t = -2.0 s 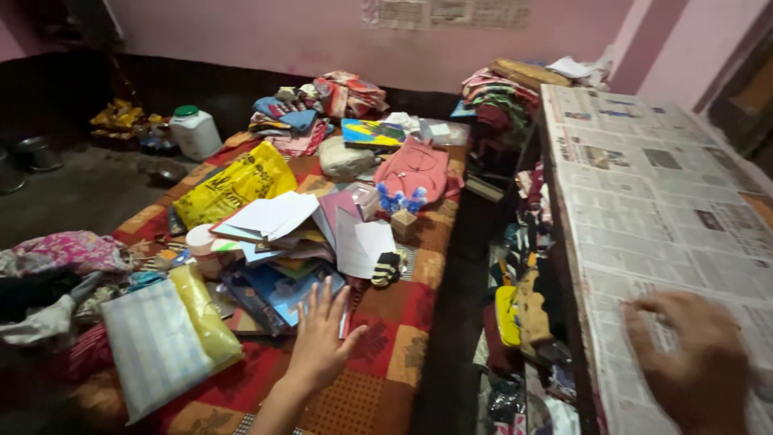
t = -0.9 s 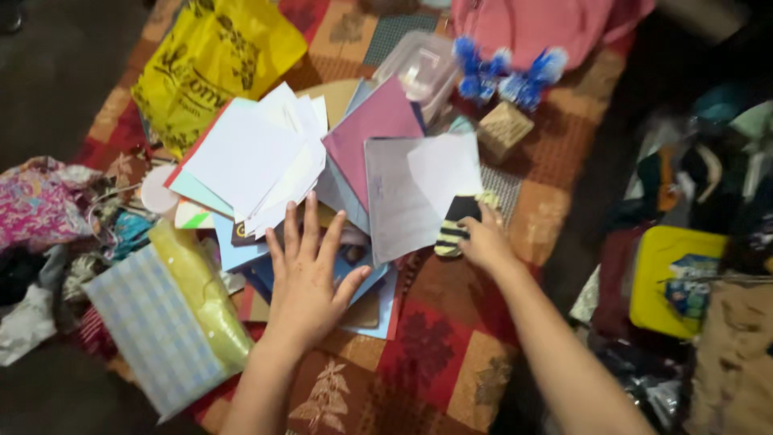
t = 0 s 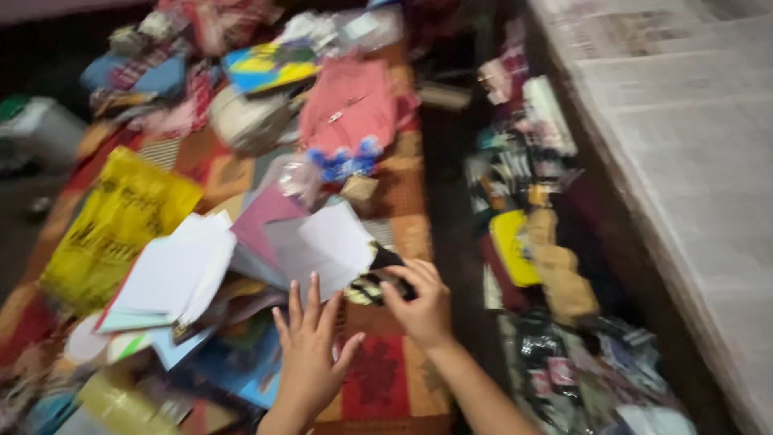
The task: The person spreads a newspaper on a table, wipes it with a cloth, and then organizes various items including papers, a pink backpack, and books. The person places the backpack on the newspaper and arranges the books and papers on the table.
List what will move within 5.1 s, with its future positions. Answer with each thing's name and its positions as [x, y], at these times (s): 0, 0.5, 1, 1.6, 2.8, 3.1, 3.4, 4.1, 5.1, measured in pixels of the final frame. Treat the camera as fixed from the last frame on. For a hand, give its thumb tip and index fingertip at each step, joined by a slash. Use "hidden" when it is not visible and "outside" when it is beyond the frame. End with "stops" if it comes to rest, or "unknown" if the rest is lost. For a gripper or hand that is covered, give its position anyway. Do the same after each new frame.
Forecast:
yellow and black striped cloth: [377, 278] outside outside outside outside outside outside outside outside
left hand: [362, 334]/[339, 287] [734, 409]/[716, 332] [730, 392]/[712, 333] [734, 400]/[715, 337] outside outside outside outside [653, 200]/[617, 148]
right hand: [385, 283]/[391, 267] outside outside outside outside outside outside outside outside

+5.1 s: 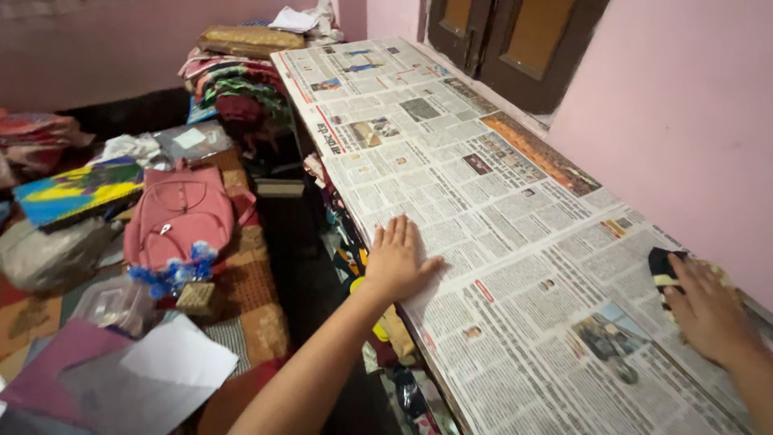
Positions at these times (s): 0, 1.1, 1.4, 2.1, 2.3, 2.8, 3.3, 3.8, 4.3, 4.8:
yellow and black striped cloth: [679, 275] [388, 211] [426, 164] [434, 176] [411, 143] [623, 206] outside [606, 133] [388, 107] [452, 110]
left hand: [439, 258]/[405, 219] [355, 176]/[346, 145] [353, 185]/[347, 152] [372, 184]/[354, 157] [374, 185]/[355, 157] [373, 190]/[356, 161] [372, 196]/[358, 168] [365, 165]/[349, 150] [342, 101]/[328, 90] [349, 118]/[337, 99]
right hand: [668, 290]/[676, 254] [386, 230]/[376, 210] [423, 175]/[428, 157] [424, 190]/[429, 167] [401, 147]/[405, 131] [619, 210]/[632, 203] outside [642, 125]/[614, 115] [396, 102]/[394, 102] [454, 116]/[458, 108]

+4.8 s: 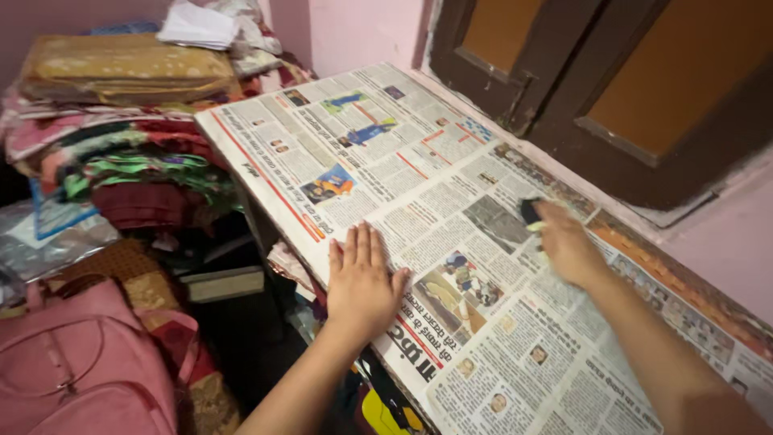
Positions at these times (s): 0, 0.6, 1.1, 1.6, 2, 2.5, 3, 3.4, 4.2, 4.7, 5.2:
yellow and black striped cloth: [539, 217] [411, 238] [340, 211] [454, 162] [340, 134] [313, 122] [497, 136] [568, 180] [574, 202] [624, 356] outside
left hand: [407, 270]/[370, 229] [402, 265]/[363, 223] [301, 165]/[274, 137] [299, 169]/[273, 141] [300, 172]/[273, 141] [301, 169]/[271, 142] [303, 168]/[272, 141] [299, 168]/[269, 138] [384, 230]/[371, 189] [638, 381]/[631, 350] outside
right hand: [551, 231]/[543, 211] [406, 262]/[389, 231] [336, 227]/[323, 210] [443, 171]/[440, 149] [327, 138]/[317, 120] [307, 127]/[291, 108] [480, 133]/[489, 121] [562, 180]/[568, 180] [641, 201]/[618, 192] [695, 363]/[661, 339] outside

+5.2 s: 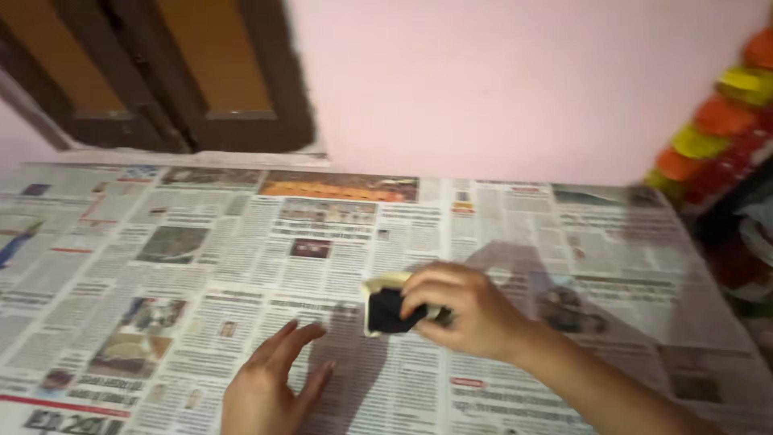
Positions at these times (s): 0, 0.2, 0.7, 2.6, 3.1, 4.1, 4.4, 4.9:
yellow and black striped cloth: [399, 304] [399, 356] [342, 330] outside outside stops
left hand: [327, 366]/[318, 326] [395, 406]/[373, 354] [475, 390]/[426, 350] unknown
right hand: [411, 328]/[405, 316] [470, 403]/[441, 364] [546, 390]/[513, 346] unknown

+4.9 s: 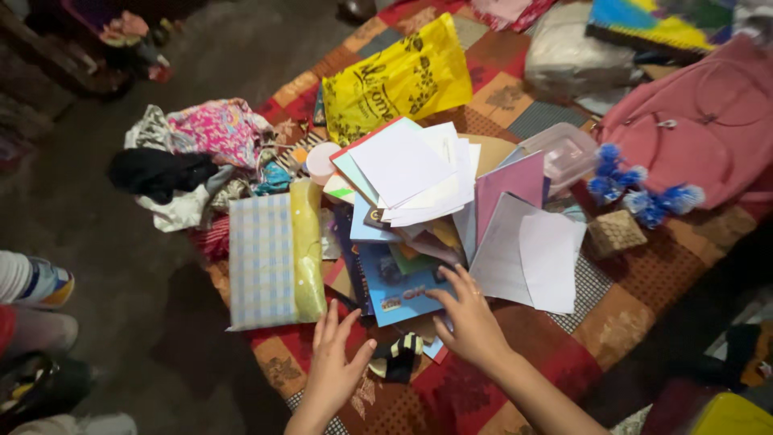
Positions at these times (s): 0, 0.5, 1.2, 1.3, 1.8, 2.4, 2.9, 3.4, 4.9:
small white folded paper: [550, 259] [550, 259] [550, 259] [542, 265] [555, 248] [476, 250] [418, 338] [451, 321] [432, 330]
printed form sheet: [513, 256] [513, 256] [513, 256] [513, 256] [513, 256] [513, 256] [513, 256] [518, 264] [629, 186]
left hand: [373, 342]/[356, 310] [424, 357]/[413, 316] [541, 271]/[527, 241] [545, 265]/[530, 237] [541, 273]/[525, 247] [475, 278]/[465, 268] [398, 346]/[393, 330] [446, 316]/[429, 296] [467, 272]/[430, 262]
right hand: [438, 320]/[431, 292] [594, 344]/[589, 314] [561, 304]/[559, 293] [556, 309]/[553, 299] [559, 284]/[556, 279] [510, 332]/[507, 321] [524, 316]/[514, 303] [557, 303]/[556, 287] [734, 188]/[733, 180]

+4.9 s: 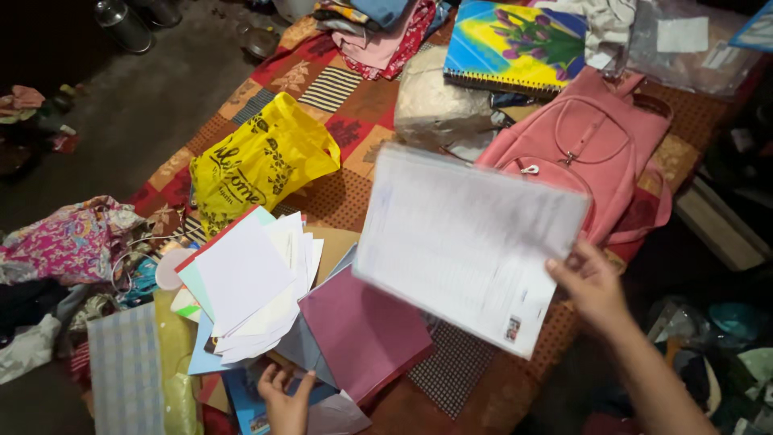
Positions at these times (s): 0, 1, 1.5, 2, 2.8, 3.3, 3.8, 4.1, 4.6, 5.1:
yellow and black striped cloth: hidden hidden outside outside [525, 237] [558, 207] [553, 266] [547, 249] [537, 209] [584, 208]
printed form sheet: [469, 248] [313, 365] [391, 384] [331, 359] [375, 335] [375, 335] [375, 335] [375, 335] [375, 335] hidden
purple-covered notebook bundle: [365, 332] [349, 280] [360, 286] [330, 298] [376, 297] [376, 297] [376, 297] [376, 297] [376, 297] hidden
left hand: [311, 373]/[271, 366] outside/[148, 419] outside outside [493, 302]/[481, 263] [495, 252]/[481, 223] [485, 243]/[471, 217] [487, 243]/[470, 213] [485, 246]/[472, 214] [491, 228]/[474, 201]
right hand: [546, 266]/[547, 253] [389, 367]/[395, 326] [377, 397]/[370, 355] outside/[211, 431] [531, 236]/[520, 229] [544, 219]/[542, 196] [547, 278]/[534, 270] [539, 265]/[532, 245] [547, 223]/[531, 203] [586, 228]/[581, 202]

